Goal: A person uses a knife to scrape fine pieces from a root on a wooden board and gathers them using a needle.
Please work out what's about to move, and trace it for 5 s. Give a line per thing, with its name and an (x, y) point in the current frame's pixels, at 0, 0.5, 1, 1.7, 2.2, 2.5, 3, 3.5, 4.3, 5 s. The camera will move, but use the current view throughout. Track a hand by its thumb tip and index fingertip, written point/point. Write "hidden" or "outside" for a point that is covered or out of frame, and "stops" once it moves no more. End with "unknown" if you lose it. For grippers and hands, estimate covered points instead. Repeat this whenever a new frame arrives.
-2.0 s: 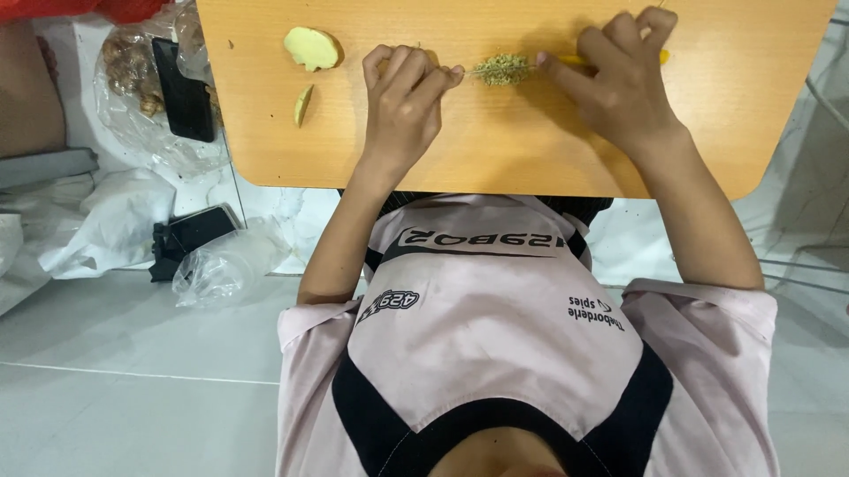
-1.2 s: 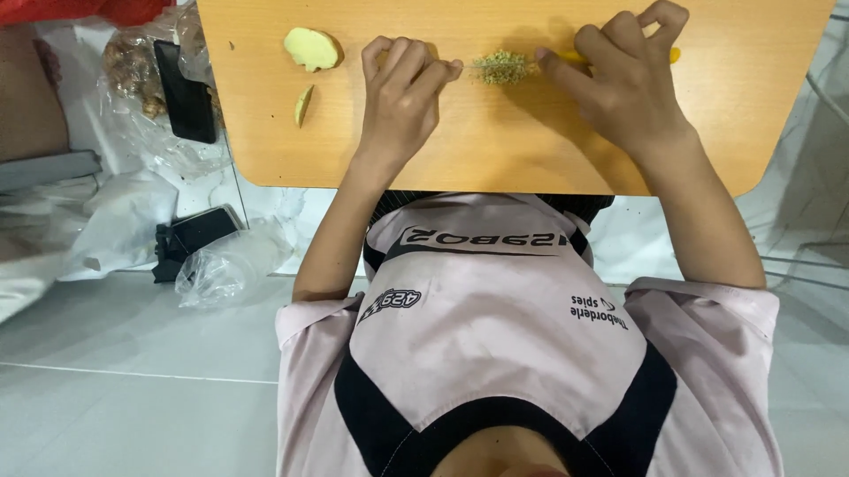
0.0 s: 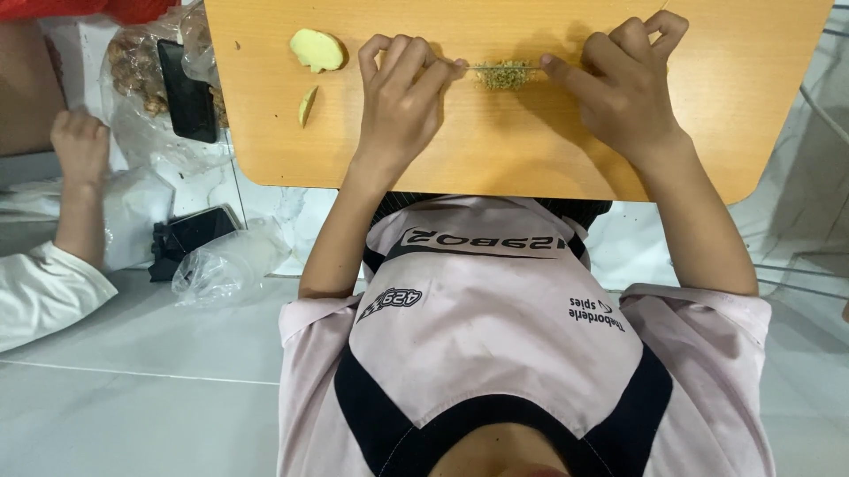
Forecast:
yellow-handled knife: (554, 66) (557, 64) (565, 49) (558, 70) (551, 81) (547, 81) (553, 69) (555, 71) (559, 72) (551, 71)
right hand: (559, 53)/(540, 57) (542, 60)/(540, 58) (557, 36)/(559, 45) (562, 56)/(543, 62) (561, 71)/(550, 75) (551, 78)/(546, 77) (561, 52)/(549, 58) (557, 54)/(550, 61) (562, 53)/(551, 61) (555, 62)/(547, 62)

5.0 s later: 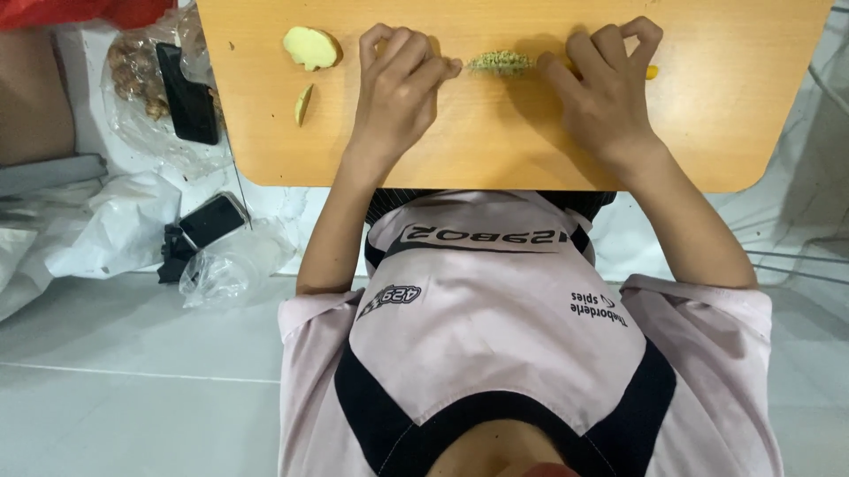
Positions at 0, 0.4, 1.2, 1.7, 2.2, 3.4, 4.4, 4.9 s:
yellow-handled knife: (549, 68) (557, 63) (558, 59) (559, 56) (556, 66) (562, 102) (531, 92) (553, 114)
left hand: (457, 61)/(451, 75) (450, 56)/(453, 69) (453, 47)/(451, 64) (454, 46)/(452, 62) (459, 54)/(457, 70) (529, 51)/outside (569, 107)/(466, 32) (522, 52)/(408, 4)
right hand: (554, 58)/(545, 58) (555, 45)/(547, 54) (547, 42)/(547, 46) (545, 38)/(552, 44) (547, 48)/(550, 56) (596, 126)/(594, 130) (561, 139)/(562, 86) (585, 161)/(587, 117)

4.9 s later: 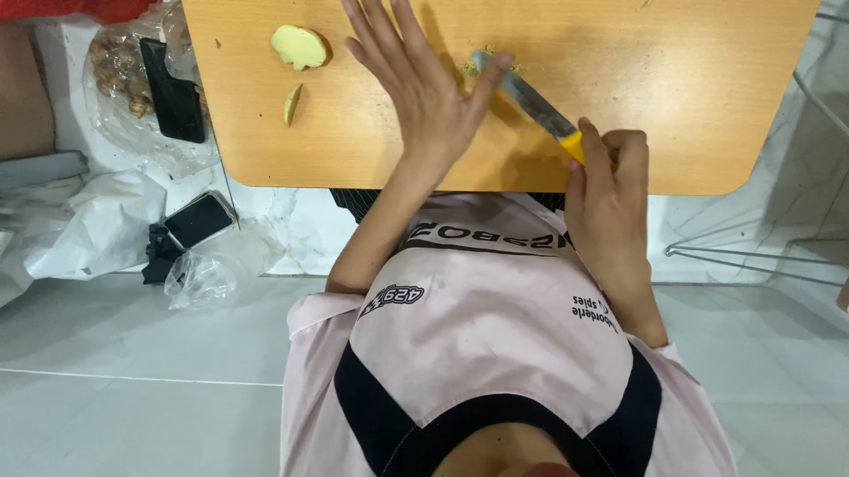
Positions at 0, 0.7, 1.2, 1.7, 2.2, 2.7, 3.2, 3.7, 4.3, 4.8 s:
yellow-handled knife: (547, 117) (611, 109) (712, 43) (691, 16) outside (622, 13) (594, 67) (696, 3) (666, 4) (642, 5)
thin ginger sliver: hidden hidden hidden outside outside (568, 71) (524, 149) (438, 117) (421, 101) (414, 93)
left hand: (515, 55)/(404, 4) (492, 52)/(488, 46) (485, 63)/(495, 54) (462, 61)/(489, 42) (472, 72)/(502, 52) (522, 94)/(525, 63) (521, 146)/(524, 138) (440, 124)/(438, 119) (418, 109)/(421, 101) (404, 77)/(399, 60)
right hand: (577, 164)/(580, 120) (626, 159)/(640, 121) (669, 80)/(686, 60) unknown

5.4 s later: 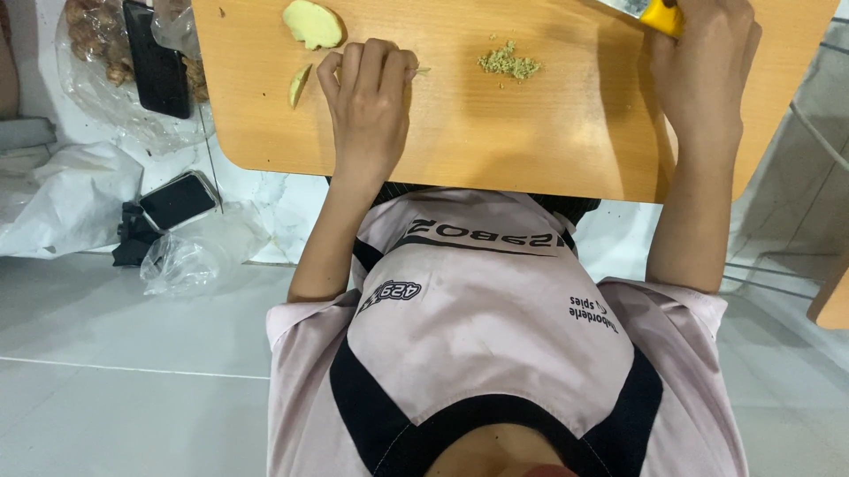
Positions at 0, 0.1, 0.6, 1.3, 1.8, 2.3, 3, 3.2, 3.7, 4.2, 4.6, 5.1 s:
yellow-handled knife: (637, 7) (628, 8) (480, 53) (390, 39) (384, 42) (517, 54) (547, 133) (545, 134) (577, 126) (556, 138) stops
thin ginger sliver: (422, 70) (416, 73) (398, 67) (397, 65) (395, 81) (439, 87) (495, 94) (496, 94) (497, 91) (497, 88) stops
thin ginger sliver: (417, 73) (413, 76) (390, 55) (391, 62) (397, 67) stops
left hand: (406, 62)/(410, 64) (401, 63)/(405, 62) (384, 61)/(384, 46) (378, 64)/(379, 64) (378, 74)/(376, 71) (450, 110)/(454, 109) (488, 108)/(493, 95) (488, 106)/(493, 94) (500, 74)/(510, 61) (490, 89)/(493, 88) (492, 101)/(499, 92) (495, 101)/(499, 84)
right hand: (668, 26)/outside (675, 30)/outside (487, 93)/(490, 77) (427, 73)/(412, 58) (403, 66)/(413, 71) (525, 100)/(525, 82) (570, 168)/(572, 145) (568, 168)/(570, 144) (592, 163)/(594, 142) (579, 171)/(580, 155) (576, 171)/(576, 147) (577, 166)/(578, 148)

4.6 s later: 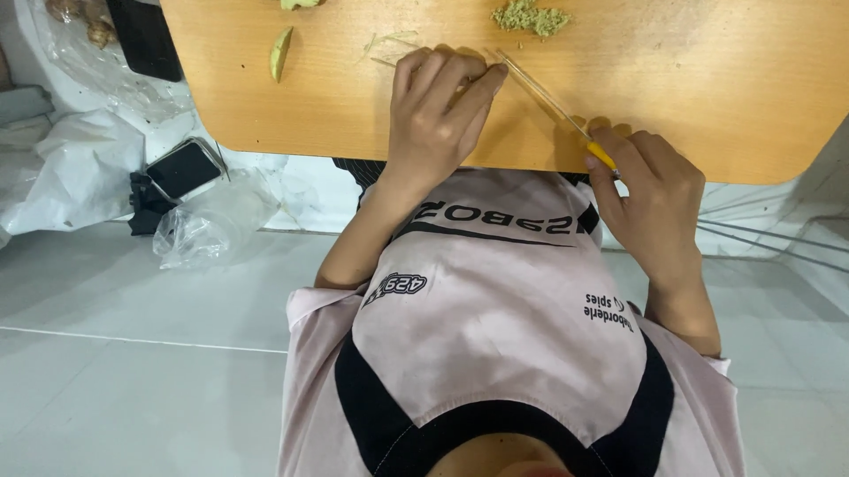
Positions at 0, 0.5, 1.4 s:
left hand: (498, 77)/(505, 67) (502, 78)/(506, 58) (506, 98)/(506, 65)

